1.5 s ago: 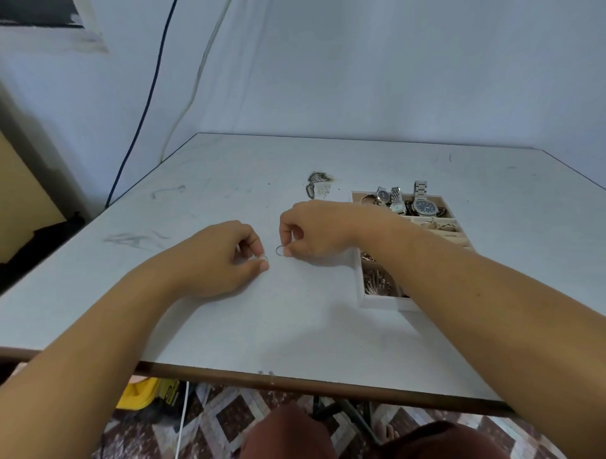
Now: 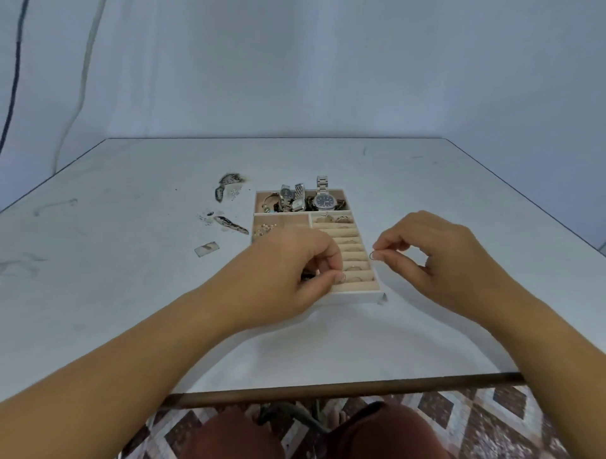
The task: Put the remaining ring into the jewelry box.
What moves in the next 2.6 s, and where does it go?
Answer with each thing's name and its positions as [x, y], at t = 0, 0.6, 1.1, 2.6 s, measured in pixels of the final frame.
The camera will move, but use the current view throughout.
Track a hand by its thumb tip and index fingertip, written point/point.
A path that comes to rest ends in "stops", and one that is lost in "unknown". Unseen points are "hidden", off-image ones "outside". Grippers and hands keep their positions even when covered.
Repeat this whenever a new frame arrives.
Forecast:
thin silver ring: [373, 256] [372, 273] [372, 275] hidden
left hand: [342, 274]/[339, 273] [340, 279]/[339, 281] [335, 281]/[336, 269] [328, 303]/[321, 250]
right hand: [377, 254]/[377, 250] [379, 268]/[377, 263] [376, 271]/[374, 267] [354, 269]/[337, 235]

